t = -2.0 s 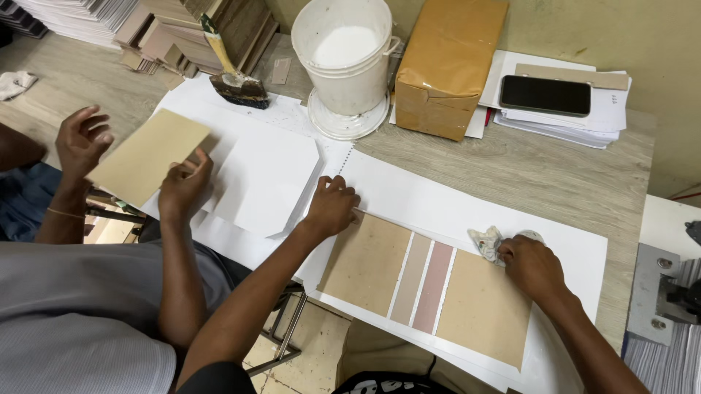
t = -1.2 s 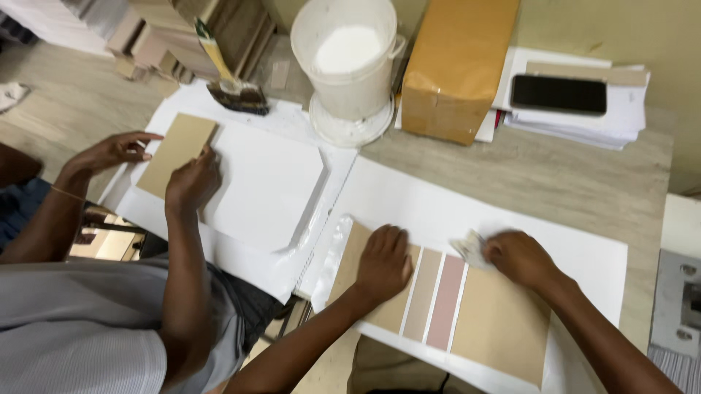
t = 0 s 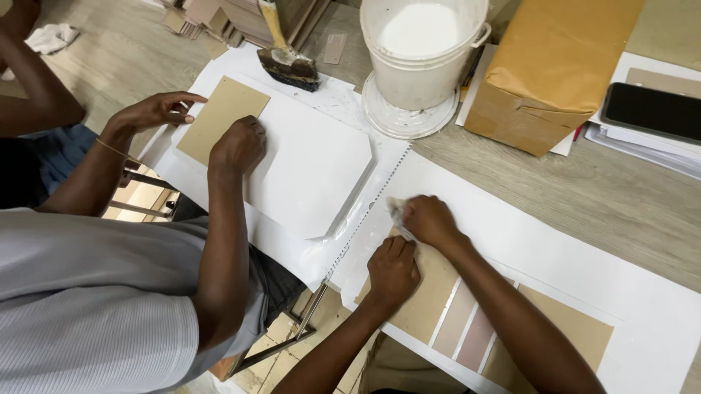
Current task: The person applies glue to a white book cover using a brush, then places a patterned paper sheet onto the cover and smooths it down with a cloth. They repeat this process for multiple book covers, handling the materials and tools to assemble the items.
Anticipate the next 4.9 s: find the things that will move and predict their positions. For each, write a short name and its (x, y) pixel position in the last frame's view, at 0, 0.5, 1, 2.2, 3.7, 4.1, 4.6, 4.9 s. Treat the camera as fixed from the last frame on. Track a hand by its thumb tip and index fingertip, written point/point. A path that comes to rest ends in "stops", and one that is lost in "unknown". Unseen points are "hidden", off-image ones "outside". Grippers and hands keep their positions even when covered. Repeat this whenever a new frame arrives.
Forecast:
crumpled grey-white cloth: (399, 212) (575, 292) (652, 281) stops
book cover with beige and pink spine strips: (469, 324) (474, 318) (475, 317) (476, 317) (457, 369) (456, 367) (452, 368) (447, 360)
left hand: (407, 256)/(412, 249) (403, 255)/(408, 254) (493, 327)/(473, 279) (489, 325)/(467, 275) (618, 367)/(609, 360) (593, 324)/(601, 329) (574, 304)/(585, 310) (557, 277)/(553, 290)
right hand: (407, 220)/(406, 223) (597, 309)/(586, 312) (531, 263)/(541, 283) (477, 251)/(488, 264) (634, 358)/(624, 355) (629, 366)/(615, 342) (625, 348)/(616, 346) (700, 388)/(659, 373)

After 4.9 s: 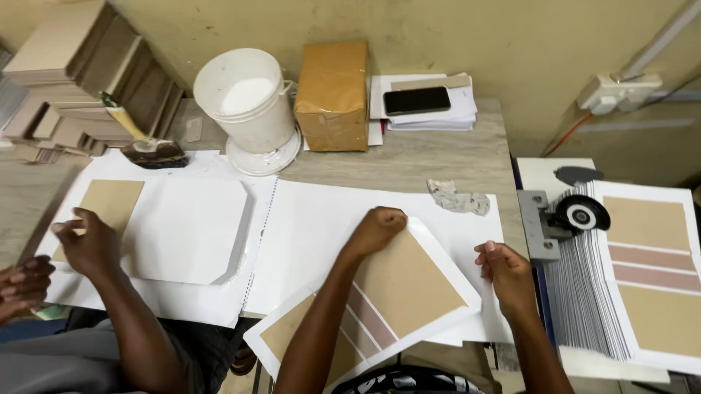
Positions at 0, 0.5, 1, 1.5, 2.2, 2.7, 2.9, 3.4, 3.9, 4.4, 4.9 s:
crumpled grey-white cloth: (457, 199) (457, 199) (457, 199) (457, 199) (457, 199) (442, 208) (435, 225) (389, 189) (451, 258) (402, 209) (468, 248)
book cover with beige and pink spine strips: (359, 320) (353, 317) (350, 318) (333, 316) (355, 285) (353, 279) stops
left hand: (401, 221)/(404, 231) (388, 210)/(371, 221) (382, 207)/(372, 222) (380, 219)/(357, 217) (405, 241)/(415, 215) (423, 247)/(437, 240) (416, 242)/(422, 228) (397, 234)/(401, 229) (388, 233)/(395, 235) (386, 231)/(395, 232) (293, 283)/(283, 269)
right hand: (493, 245)/(476, 250) (460, 292)/(452, 303) (455, 286)/(448, 289) (438, 288)/(434, 302) (424, 261)/(443, 245) (445, 236)/(441, 218) (441, 250)/(437, 248) (393, 199)/(391, 194) (444, 264)/(445, 261) (399, 215)/(401, 214) (471, 248)/(463, 239)

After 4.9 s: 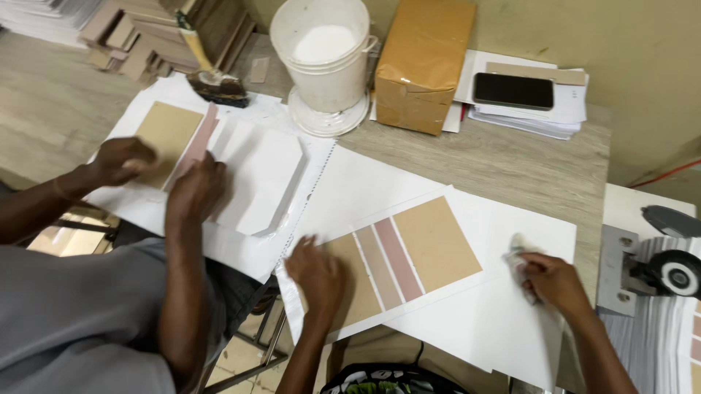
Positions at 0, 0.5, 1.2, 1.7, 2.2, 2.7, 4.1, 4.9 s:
crumpled grey-white cloth: (522, 266) (548, 226) stops
book cover with beige and pink spine strips: (388, 264) (393, 264) (365, 278) (412, 275) (401, 288) (411, 285) (420, 293) (396, 323)
left hand: (327, 258)/(320, 240) (322, 322)/(312, 296) (359, 197)/(366, 180) (529, 220)/(533, 228) (505, 245)/(512, 257) (532, 257)/(571, 205) (489, 201)/(481, 211) (494, 277)/(494, 287)
right hand: (528, 269)/(519, 256) (385, 238)/(385, 215) (439, 223)/(430, 233) (514, 230)/(498, 230) (491, 253)/(489, 270) (536, 264)/(522, 262) (558, 281)/(532, 285) (516, 282)/(510, 283)

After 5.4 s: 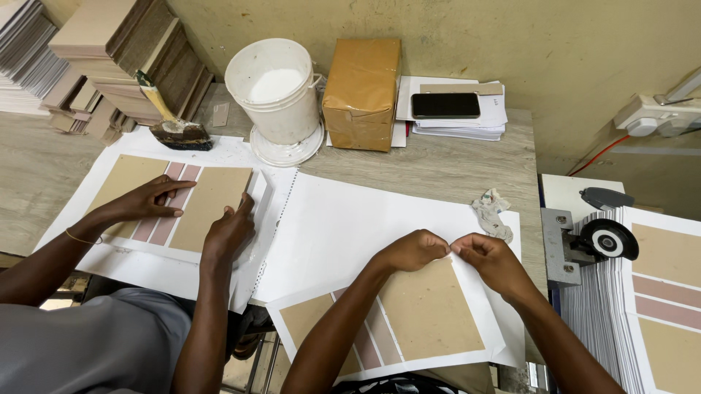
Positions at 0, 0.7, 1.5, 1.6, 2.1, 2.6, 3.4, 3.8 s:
crumpled grey-white cloth: (492, 216) (492, 216) (492, 216) (492, 216) (492, 216) (492, 216) (492, 216) (481, 203)
book cover with beige and pink spine strips: (370, 328) (368, 325) (370, 297) (369, 296) (373, 287) (374, 293) (365, 287) (361, 286)
left hand: (447, 249)/(452, 257) (436, 242)/(446, 243) (397, 190)/(383, 201) (402, 188)/(390, 202) (398, 211)/(405, 197) (395, 192)/(401, 197) (423, 257)/(436, 235) (417, 252)/(435, 237)
right hand: (457, 249)/(449, 248) (451, 242)/(437, 231) (483, 253)/(471, 272) (467, 261)/(466, 281) (470, 247)/(461, 248) (466, 246)/(457, 251) (430, 275)/(439, 252) (478, 225)/(482, 213)

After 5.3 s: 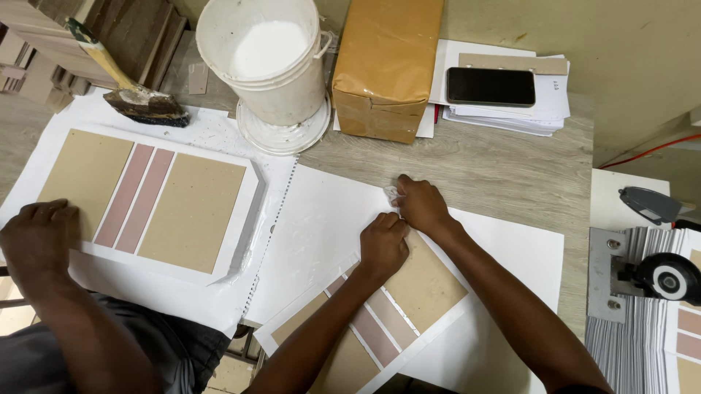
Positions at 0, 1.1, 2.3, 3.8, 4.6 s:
crumpled grey-white cloth: (394, 195) (460, 311) (535, 390) (601, 379) (678, 346)
book cover with beige and pink spine strips: (370, 320) (352, 317) outside outside outside
left hand: (392, 240)/(399, 238) (450, 260)/(430, 241) outside outside/(591, 375) outside
right hand: (398, 202)/(405, 199) (478, 327)/(466, 321) outside (620, 389)/(623, 369) (670, 364)/(676, 349)

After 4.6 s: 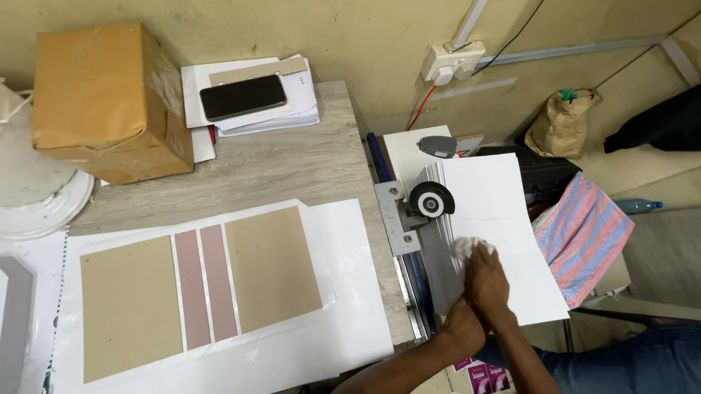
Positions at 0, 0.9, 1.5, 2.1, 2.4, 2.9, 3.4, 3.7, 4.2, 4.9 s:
crumpled grey-white cloth: (471, 247) (462, 230) (442, 232) (523, 214) (523, 240) (412, 269) (362, 200) stops
book cover with two pink spine strips: (206, 285) (206, 285) (206, 285) (206, 285) (206, 285) (206, 285) (210, 283) (211, 282) (210, 293) (226, 289)
left hand: (489, 328)/(505, 304) (489, 328)/(500, 306) (496, 325)/(504, 303) (482, 325)/(504, 298) (480, 329)/(504, 300) (395, 331)/(403, 316) (294, 301)/(278, 288) (298, 308)/(280, 289) (253, 251)/(246, 212) (275, 250)/(272, 228)
right hand: (472, 263)/(473, 250) (469, 237)/(468, 227) (454, 238)/(441, 223) (528, 227)/(526, 214) (526, 257)/(521, 245) (427, 268)/(412, 267) (303, 197)/(302, 192) (272, 200)/(282, 206) (279, 245)/(268, 216) (300, 252)/(299, 233)

